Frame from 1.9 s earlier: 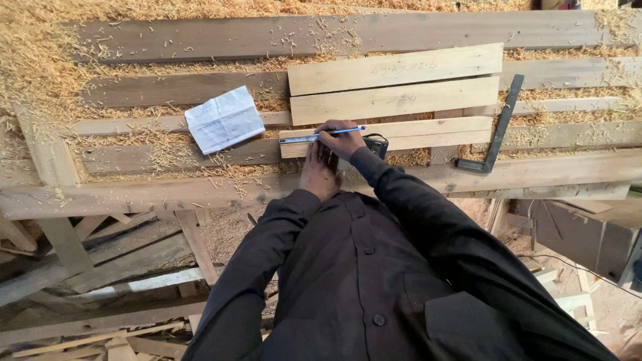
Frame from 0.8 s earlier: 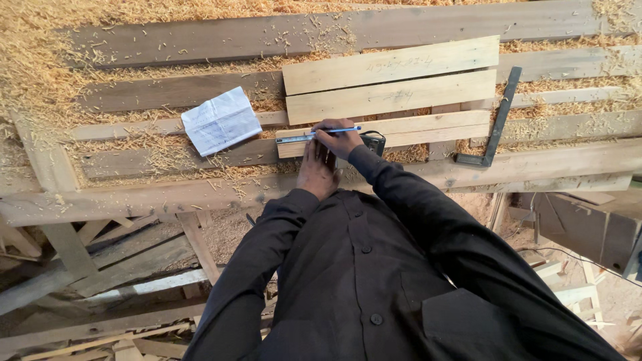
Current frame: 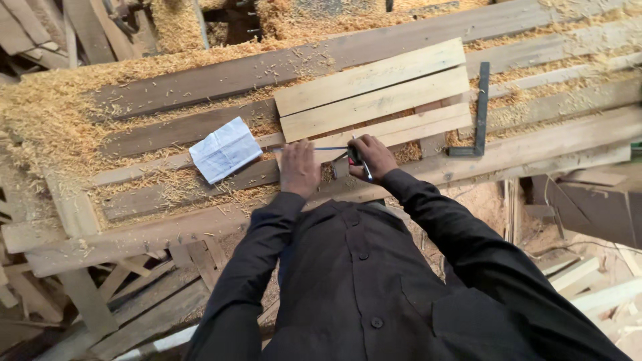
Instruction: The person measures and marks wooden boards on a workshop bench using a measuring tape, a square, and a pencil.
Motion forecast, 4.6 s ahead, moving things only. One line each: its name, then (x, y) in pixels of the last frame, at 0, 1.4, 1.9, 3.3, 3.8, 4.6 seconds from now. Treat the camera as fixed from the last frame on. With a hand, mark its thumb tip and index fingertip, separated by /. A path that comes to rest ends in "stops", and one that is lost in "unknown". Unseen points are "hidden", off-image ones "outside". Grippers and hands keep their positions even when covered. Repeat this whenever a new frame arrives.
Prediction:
tape measure: (355, 155) (445, 262) (449, 295) (502, 205) (493, 198) (493, 189)
blue and white pencil: (363, 162) (444, 262) (461, 292) (519, 202) (510, 193) (504, 181)
wide pale wooden board: (370, 77) (370, 77) (359, 106) (362, 93) (361, 98) (357, 90)
wide pale wooden board: (375, 103) (375, 103) (374, 127) (388, 123) (397, 127) (394, 123)
left hand: (316, 164)/(310, 145) (370, 224)/(364, 218) (397, 142)/(399, 90) (460, 119)/(479, 71) (461, 119)/(490, 68) (459, 118)/(488, 79)
right hand: (354, 167)/(353, 142) (435, 259)/(437, 252) (445, 287)/(445, 286) (504, 190)/(499, 199) (493, 182)/(486, 190) (496, 173)/(491, 178)

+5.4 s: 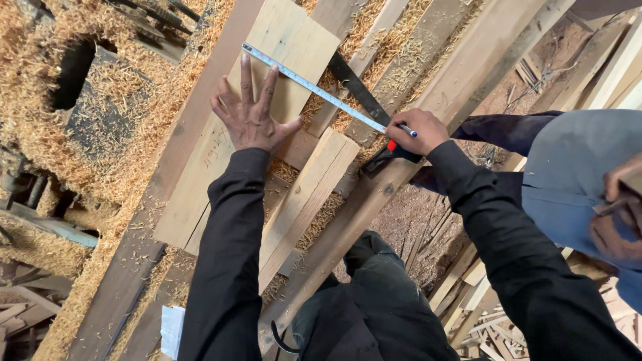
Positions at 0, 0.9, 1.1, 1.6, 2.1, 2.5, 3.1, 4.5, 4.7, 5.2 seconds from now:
tape measure: (402, 148) (401, 148) (399, 149) (399, 147) (398, 146) (399, 146) (398, 146) (212, 222) (210, 224) (198, 229)
blue and white pencil: (405, 129) (412, 131) (412, 132) (411, 131) (409, 130) (410, 129) (409, 128) (217, 224) (222, 213) (207, 229)
wide pale wooden board: (283, 105) (293, 87) (296, 87) (294, 86) (293, 85) (294, 86) (292, 83) (177, 159) stops
left hand: (299, 124)/(275, 67) (308, 97)/(265, 33) (309, 95)/(261, 36) (302, 93)/(259, 35) (304, 92)/(259, 34) (304, 91)/(259, 36) (301, 92)/(257, 34) (179, 296)/(171, 300) (169, 295)/(157, 300) (183, 293)/(156, 314)
right hand: (389, 133)/(391, 129) (390, 130)/(388, 133) (390, 132)/(388, 136) (389, 128)/(388, 133) (388, 127)/(387, 131) (389, 126)/(387, 132) (389, 126)/(387, 131) (199, 228)/(204, 220) (202, 217)/(206, 208) (186, 231)/(191, 224)

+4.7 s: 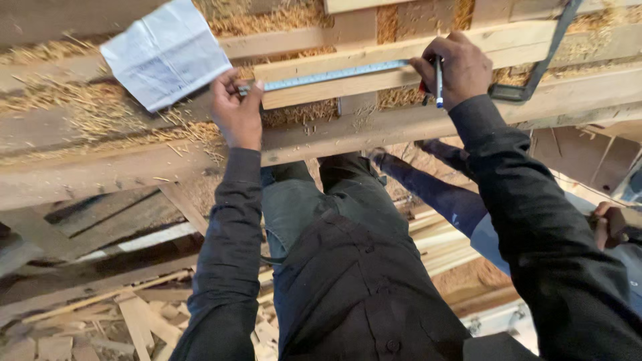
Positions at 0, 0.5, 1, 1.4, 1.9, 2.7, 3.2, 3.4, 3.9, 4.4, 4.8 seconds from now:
tape measure: (429, 76) (430, 67) (430, 71) (426, 62) (423, 58) (431, 61) (443, 55) (449, 60) (575, 32) (570, 5) (552, 21)
blue and white pencil: (438, 80) (444, 77) (444, 79) (443, 69) (444, 64) (435, 70) (459, 75) (456, 71) (587, 49) (560, 12) (540, 27)
left hand: (259, 81)/(236, 69) (304, 96)/(272, 81) (334, 112)/(315, 82) (332, 106)/(326, 77) (331, 103)/(323, 73) (326, 105)/(320, 71) (322, 108)/(322, 73) (319, 110)/(317, 77) (319, 111)/(316, 74) (305, 125)/(302, 90) (305, 126)/(303, 90)
right hand: (415, 63)/(429, 60) (417, 55)/(430, 56) (417, 59)/(432, 58) (418, 50)/(432, 46) (417, 47)/(434, 42) (411, 59)/(428, 48) (433, 67)/(442, 48) (441, 63)/(445, 50) (560, 52)/(576, 23) (534, 16)/(557, 5) (522, 24)/(541, 6)

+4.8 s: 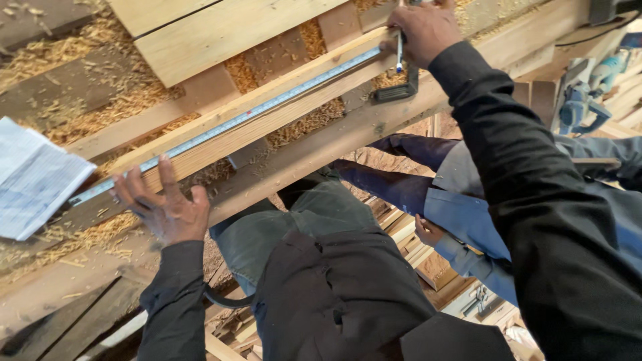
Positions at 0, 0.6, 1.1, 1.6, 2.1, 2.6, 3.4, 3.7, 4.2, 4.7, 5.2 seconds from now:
tape measure: (401, 45) (426, 51) (417, 56) (417, 50) (404, 55) (404, 77) (408, 69) (395, 71) (384, 85) (411, 78) (415, 93)
blue and white pencil: (399, 46) (448, 48) (441, 51) (440, 48) (406, 59) (398, 82) (404, 70) (391, 71) (380, 84) (397, 89) (418, 112)
left hand: (189, 190)/(164, 162) (193, 180)/(169, 151) (187, 183)/(166, 152) (190, 181)/(170, 151) (261, 173)/(240, 141) (352, 148)/(354, 107) (350, 146)/(353, 107) (348, 146)/(357, 106) stops
right hand: (382, 45)/(394, 26) (413, 48)/(427, 36) (412, 52)/(425, 39) (421, 48)/(432, 36) (395, 56)/(403, 41) (389, 77)/(396, 64) (390, 72)/(401, 57) (378, 76)/(388, 60) (368, 87)/(378, 73) (387, 76)/(402, 67) (391, 97)/(390, 96)

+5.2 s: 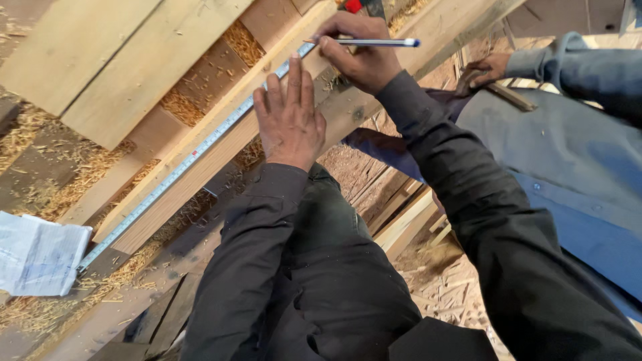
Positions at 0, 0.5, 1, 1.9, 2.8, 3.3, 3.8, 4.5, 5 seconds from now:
tape measure: (363, 8) (374, 32) (383, 41) (382, 43) (385, 46) (385, 45) outside (236, 238) (177, 248)
blue and white pencil: (365, 42) (363, 54) (360, 64) (358, 59) (357, 60) (359, 61) (386, 7) (249, 241) (189, 259)
left hand: (312, 111)/(300, 66) (310, 115)/(300, 70) (308, 115)/(300, 67) (304, 116)/(297, 69) (302, 115)/(298, 69) (303, 115)/(299, 71) (306, 122)/(298, 69) (230, 241)/(219, 237) (176, 233)/(171, 220)
right hand: (322, 39)/(320, 37) (327, 47)/(320, 41) (325, 57)/(322, 47) (324, 52)/(319, 42) (323, 49)/(317, 40) (327, 49)/(321, 38) (341, 10)/outside (227, 243)/(232, 209) (163, 262)/(165, 228)

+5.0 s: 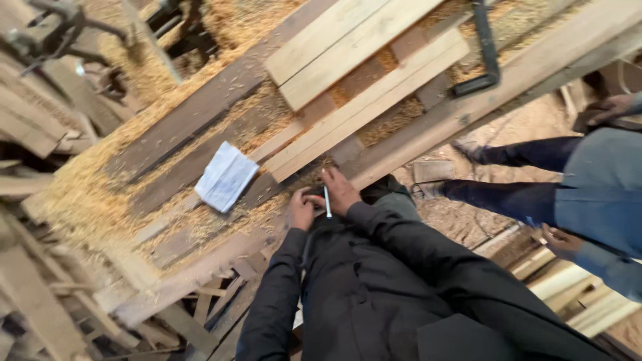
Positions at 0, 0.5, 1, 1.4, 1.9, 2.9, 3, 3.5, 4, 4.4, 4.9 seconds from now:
tape measure: (318, 197) (341, 206) stops
blue and white pencil: (327, 201) (493, 107) (523, 142) (494, 164) (469, 149) (488, 139) (484, 115) (505, 120) (485, 88) (468, 104) (279, 93)
black metal try square: (485, 42) (504, 48) (523, 57) (521, 38) (491, 34) (487, 16) (488, 14) (478, 5) outside (412, 34) (251, 126)
left hand: (311, 200)/(310, 192) (331, 184)/(330, 178) (410, 146)/(411, 135) (456, 154)/(450, 124) (440, 126)/(433, 78) (430, 127)/(443, 86) (430, 127)/(444, 86) (432, 121)/(442, 80) (434, 120)/(442, 76) (431, 102)/(427, 60) (296, 156)/(303, 159)
right hand: (312, 196)/(322, 174) (491, 95)/(516, 87) (504, 121)/(508, 117) (474, 137)/(476, 132) (452, 123)/(454, 119) (476, 106)/(472, 102) (478, 94)/(474, 89) (483, 109)/(482, 102) (467, 79)/(467, 78) (441, 100)/(438, 107) (276, 103)/(276, 102)

